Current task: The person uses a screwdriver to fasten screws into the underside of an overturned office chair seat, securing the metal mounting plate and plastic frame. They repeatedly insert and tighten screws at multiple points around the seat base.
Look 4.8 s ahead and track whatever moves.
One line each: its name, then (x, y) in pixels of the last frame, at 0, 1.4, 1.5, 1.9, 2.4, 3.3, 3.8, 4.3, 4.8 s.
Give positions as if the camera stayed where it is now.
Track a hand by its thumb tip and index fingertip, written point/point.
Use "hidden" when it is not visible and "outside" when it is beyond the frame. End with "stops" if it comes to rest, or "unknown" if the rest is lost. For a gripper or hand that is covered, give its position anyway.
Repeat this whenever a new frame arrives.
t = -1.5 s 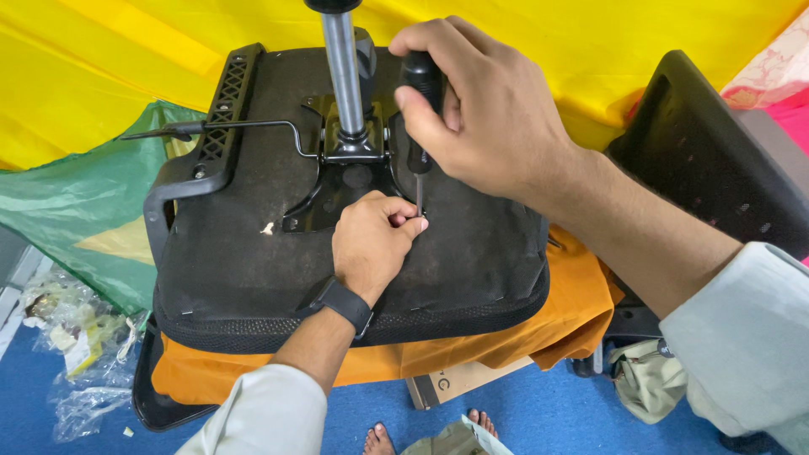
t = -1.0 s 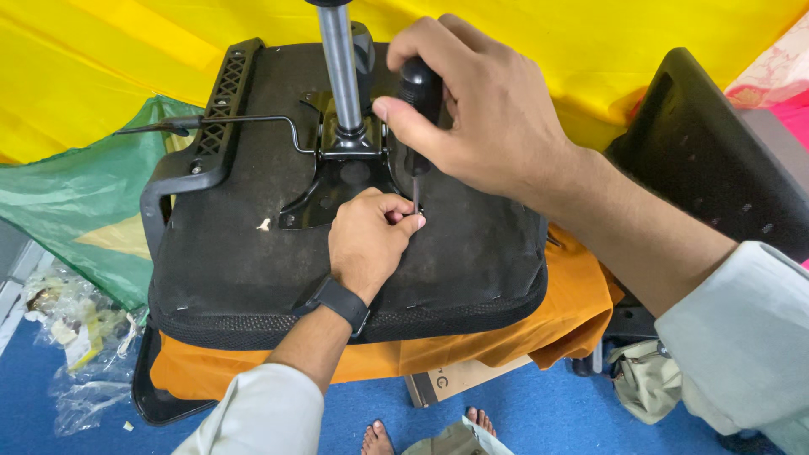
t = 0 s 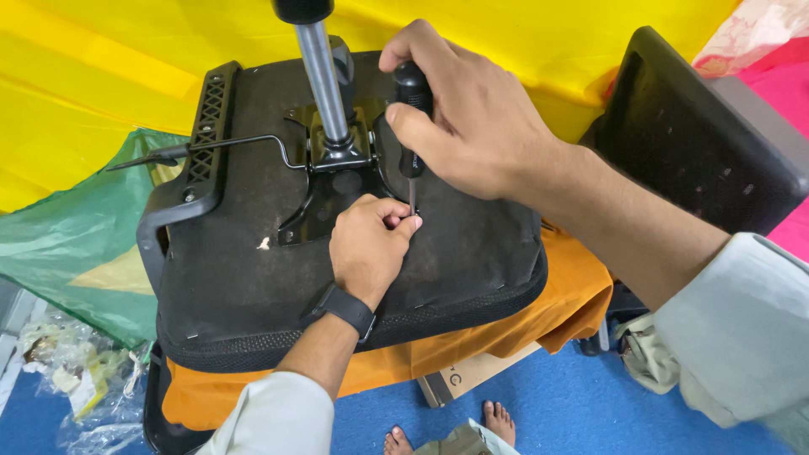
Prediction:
black-handled screwdriver: (411, 142) (612, 119) (610, 123) (476, 169) (463, 151) (470, 159) stops
left hand: (417, 221)/(408, 213) (471, 194)/(455, 188) (489, 189)/(469, 190) (469, 171)/(456, 193) (484, 182)/(453, 149) (524, 235)/(513, 197) (524, 236)/(517, 206) (525, 235)/(521, 207) (548, 186)/(540, 175)
right hand: (389, 117)/(392, 60) (629, 130)/(643, 136) (596, 151)/(618, 149) (519, 219)/(519, 196) (537, 272)/(530, 274) (532, 249)/(523, 248) (469, 236)/(492, 228) (460, 229)/(493, 226) (522, 186)/(515, 182)

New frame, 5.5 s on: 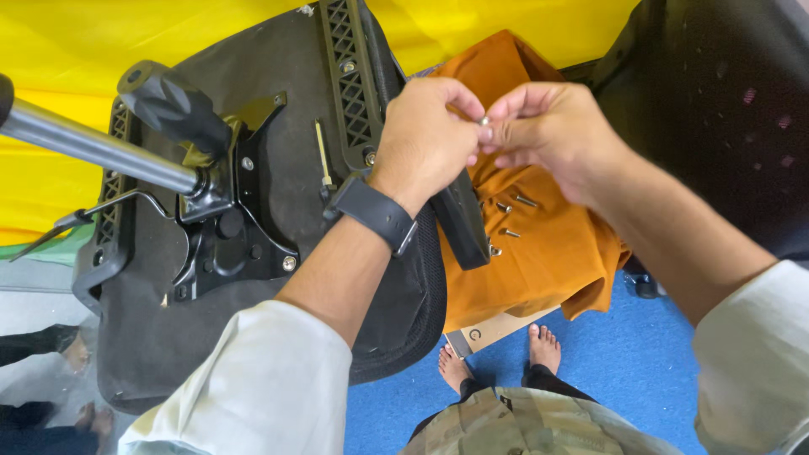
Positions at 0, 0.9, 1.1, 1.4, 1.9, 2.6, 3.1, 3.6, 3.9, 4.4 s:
left hand: (482, 127)/(481, 120) (453, 174)/(470, 164) (456, 173)/(468, 167) (456, 171)/(466, 166) (458, 164)/(468, 164) (469, 208)/(484, 198) (468, 208)/(482, 205) stops
right hand: (485, 130)/(489, 123) (505, 218)/(500, 211) (514, 205)/(510, 197) (526, 192)/(525, 190) (496, 236)/(500, 222) (490, 245)/(491, 222) (500, 254)/(502, 240) (480, 269)/(494, 238) (491, 253)/(490, 239) (510, 241)/(507, 237)

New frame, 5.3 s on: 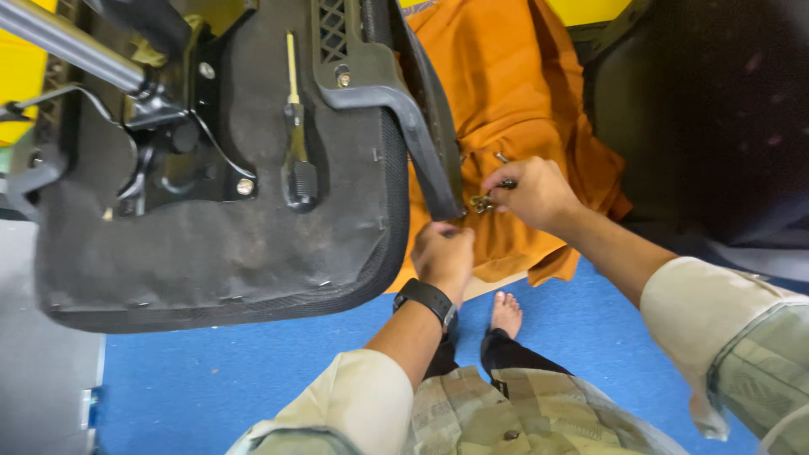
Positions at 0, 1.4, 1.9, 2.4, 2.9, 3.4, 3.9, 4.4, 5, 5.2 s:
silver screw with washer: hidden hidden (499, 222) (337, 241) (153, 277) (97, 295) (113, 294) (114, 288) (67, 289) (57, 281)
silver screw with washer: (507, 185) (504, 192) (446, 197) (365, 204) (242, 215) (253, 171) (251, 142) (222, 150) (181, 161) (181, 161)
left hand: (468, 231)/(458, 233) (483, 235)/(476, 242) (526, 219)/(517, 233) (362, 230)/(366, 228) (158, 280)/(163, 264) (101, 296)/(98, 287) (119, 297)/(118, 287) (113, 290)/(116, 279) (59, 298)/(66, 283) (48, 308)/(38, 280)
right hand: (493, 194)/(488, 188) (489, 201)/(484, 197) (509, 201)/(504, 214) (365, 230)/(363, 222) (219, 240)/(211, 228) (234, 204)/(236, 187) (256, 145)/(235, 146) (180, 180)/(172, 164) (65, 291)/(80, 274) (72, 286)/(92, 273)

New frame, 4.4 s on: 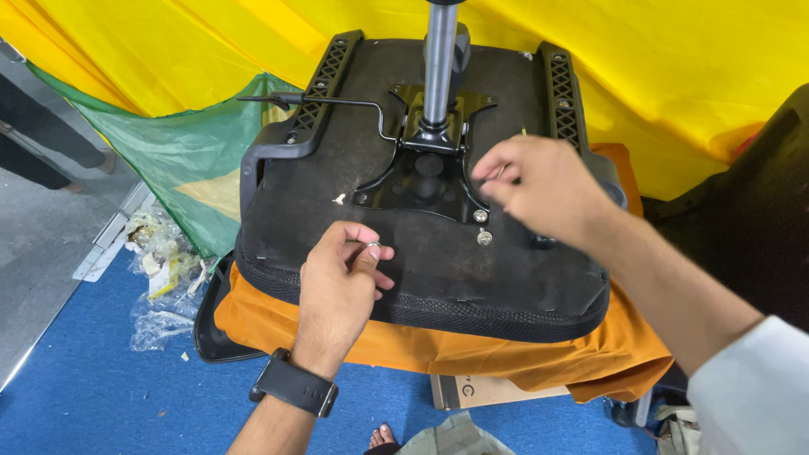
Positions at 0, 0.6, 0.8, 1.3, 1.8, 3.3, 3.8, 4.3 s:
silver screw with washer: (373, 246) (379, 232) (367, 224) (385, 217) hidden (364, 198) stops
left hand: (374, 247)/(376, 240) (374, 236)/(378, 227) (362, 241)/(364, 217) (350, 219)/(341, 186) (376, 233)/(353, 185) (373, 233)/(357, 191) (362, 222)/(353, 191) (355, 213)/(351, 196)
right hand: (488, 187)/(480, 175) (387, 232)/(390, 224) (372, 232)/(377, 228) (383, 225)/(389, 218) (414, 235)/(413, 224) (369, 198)/(367, 186) (367, 200)/(367, 189) (366, 202)/(362, 192)

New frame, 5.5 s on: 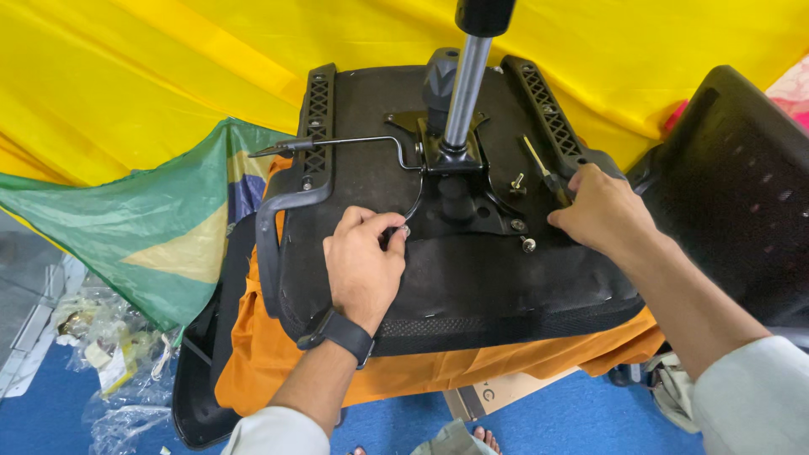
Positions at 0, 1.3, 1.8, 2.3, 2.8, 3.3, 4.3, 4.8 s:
black-handled screwdriver: (555, 186) (478, 168) (423, 159) (407, 157) (406, 149) (390, 145) (396, 152) (381, 148)
right hand: (549, 220)/(576, 187) (468, 160)/(524, 84) (415, 154)/(437, 73) (393, 155)/(414, 73) (376, 141)/(406, 126) (375, 151)/(400, 141) (378, 158)/(412, 143) (369, 176)/(406, 169)

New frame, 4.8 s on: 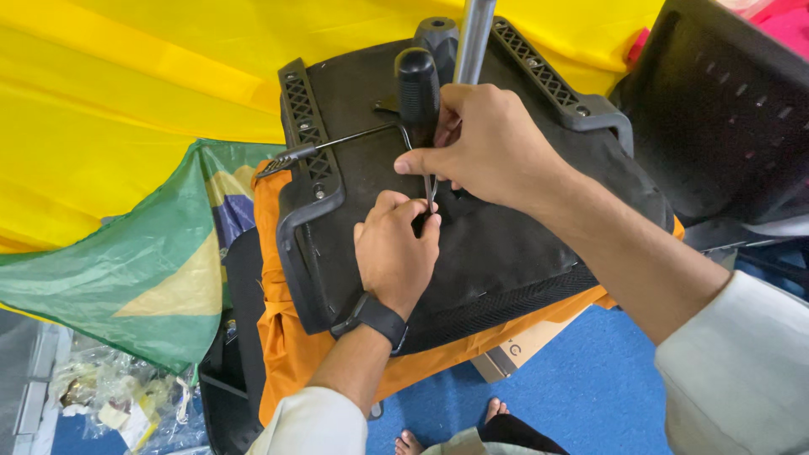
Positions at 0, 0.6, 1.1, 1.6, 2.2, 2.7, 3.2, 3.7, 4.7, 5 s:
black-handled screwdriver: (423, 134) (423, 135) (420, 132) (429, 128) (419, 129) (416, 127) (423, 133) (431, 124) stops
right hand: (405, 167)/(438, 151) (423, 163)/(409, 155) (401, 165)/(427, 149) (420, 156)/(415, 152) (415, 149)/(410, 145) (402, 153)/(424, 141) (403, 162)/(429, 144) (415, 140)/(416, 134) (401, 123)/(403, 59) (426, 84)/(397, 47)

